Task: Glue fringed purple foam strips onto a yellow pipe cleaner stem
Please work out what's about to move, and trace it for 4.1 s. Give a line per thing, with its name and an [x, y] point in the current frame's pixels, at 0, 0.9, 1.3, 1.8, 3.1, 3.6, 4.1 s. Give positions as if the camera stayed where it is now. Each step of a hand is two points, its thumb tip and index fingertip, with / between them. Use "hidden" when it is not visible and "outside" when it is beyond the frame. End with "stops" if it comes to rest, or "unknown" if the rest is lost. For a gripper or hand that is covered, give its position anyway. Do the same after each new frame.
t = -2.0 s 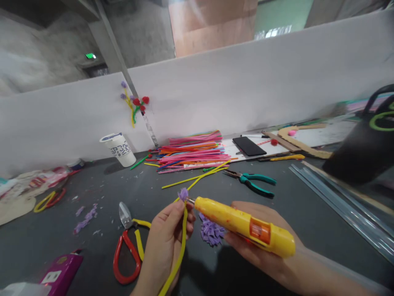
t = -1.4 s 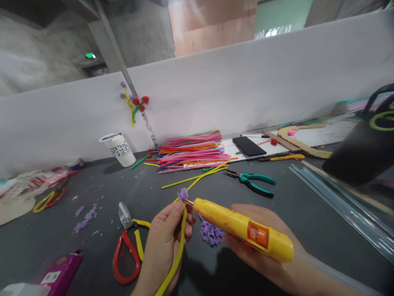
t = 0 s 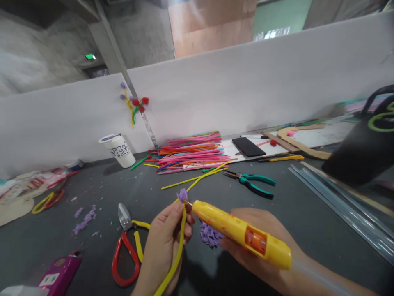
yellow hot glue gun: [241, 232] [236, 204] [221, 194] [227, 192] stops
yellow pipe cleaner stem with purple flower: [182, 240] [172, 239] [174, 243] [181, 245] [204, 260] [206, 257] [212, 254]
left hand: [185, 201]/[190, 215] [176, 197]/[182, 206] [180, 197]/[185, 204] [189, 200]/[193, 208] [217, 219]/[219, 237] [219, 221]/[218, 239] [223, 224]/[221, 238]
right hand: [220, 235]/[240, 251] [222, 219]/[227, 218] [218, 202]/[220, 211] [224, 236]/[222, 237] [223, 217]/[219, 221] [224, 219]/[222, 217] [228, 225]/[222, 222]

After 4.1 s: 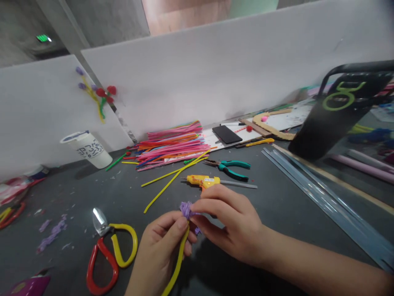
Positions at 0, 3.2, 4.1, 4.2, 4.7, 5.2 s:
yellow pipe cleaner stem with purple flower: [182, 248] [194, 260] [148, 232] [161, 239] [182, 251] [184, 253]
fringed purple foam strip: [189, 211] [195, 233] hidden hidden hidden hidden
left hand: [193, 216]/[193, 230] [190, 236]/[197, 245] [152, 198]/[155, 211] [164, 204]/[168, 219] [188, 222]/[190, 240] [194, 225]/[195, 239]
right hand: [197, 216]/[191, 215] [206, 239]/[197, 243] [190, 223]/[211, 234] [190, 227]/[195, 222] [199, 221]/[190, 205] [202, 226]/[195, 229]

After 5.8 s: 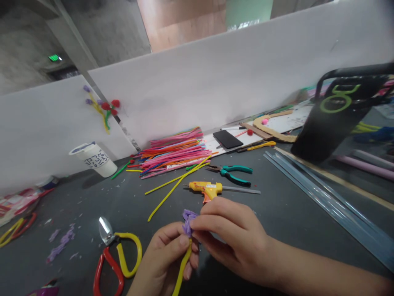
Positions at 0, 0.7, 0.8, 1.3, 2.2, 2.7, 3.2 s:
yellow hot glue gun: [207, 189] [207, 189] [207, 189] [207, 189] [207, 189] [197, 191] [194, 187]
yellow pipe cleaner stem with purple flower: [184, 262] [183, 257] [182, 257] [181, 257] [175, 252] [159, 256] [152, 251]
left hand: [194, 236]/[196, 248] [189, 227]/[194, 244] [190, 227]/[194, 242] [193, 228]/[194, 241] [184, 220]/[192, 228] [167, 217]/[172, 227] [159, 212]/[167, 224]
right hand: [200, 233]/[190, 232] [195, 225]/[188, 216] [195, 231]/[185, 215] [193, 221]/[187, 214] [200, 206]/[208, 213] [199, 195]/[211, 199] [207, 202]/[202, 206]

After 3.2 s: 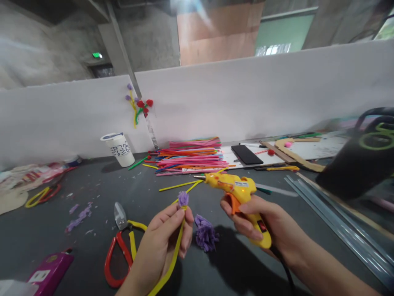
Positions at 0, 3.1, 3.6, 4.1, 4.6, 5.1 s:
yellow hot glue gun: [237, 191] hidden [240, 243] [234, 217] [231, 201] [223, 200]
yellow pipe cleaner stem with purple flower: [179, 242] [181, 241] [181, 240] [181, 240] [168, 236] [176, 239]
left hand: [187, 208]/[193, 221] [186, 210]/[193, 223] [187, 209]/[194, 221] [187, 209]/[190, 224] [172, 198]/[177, 208] [180, 201]/[185, 212]

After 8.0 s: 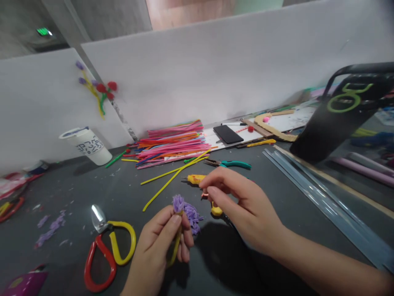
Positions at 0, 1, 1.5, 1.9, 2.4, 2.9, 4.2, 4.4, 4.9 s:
yellow pipe cleaner stem with purple flower: [177, 237] [187, 217] [186, 214] [187, 214] [186, 214] [174, 205] [171, 215] [169, 214] [168, 213]
left hand: [184, 214]/[189, 229] [190, 219]/[194, 239] [189, 219]/[190, 245] [189, 221]/[190, 247] [189, 222]/[191, 247] [177, 209]/[185, 221] [188, 215]/[185, 219] [190, 218]/[183, 224] [185, 213]/[184, 225]
right hand: [208, 191]/[203, 196] [196, 212]/[198, 221] [195, 212]/[194, 213] [194, 216]/[193, 216] [194, 215]/[191, 215] [191, 217]/[194, 210] [184, 220]/[189, 210] [186, 220]/[189, 210] [181, 211]/[184, 214]

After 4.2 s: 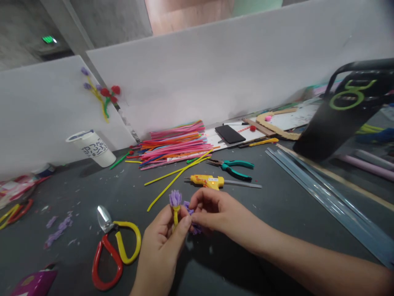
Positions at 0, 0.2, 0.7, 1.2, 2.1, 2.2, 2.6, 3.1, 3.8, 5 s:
yellow pipe cleaner stem with purple flower: [175, 214] [174, 213] [172, 211] [170, 213] [165, 211] [171, 213] [173, 214] [175, 214] [193, 216] [192, 228]
left hand: [192, 214]/[190, 217] [194, 216]/[188, 222] [189, 211]/[188, 224] [195, 220]/[190, 219] [183, 216]/[182, 227] [188, 218]/[186, 229] [194, 221]/[192, 226] [188, 213]/[189, 237] [194, 220]/[200, 234] [190, 228]/[202, 222]
right hand: [189, 219]/[193, 209] [191, 219]/[193, 209] [186, 210]/[189, 212] [187, 208]/[192, 216] [192, 205]/[190, 210] [190, 216]/[189, 216] [196, 208]/[199, 224] [190, 221]/[194, 213] [203, 218]/[197, 218] [198, 232]/[190, 216]

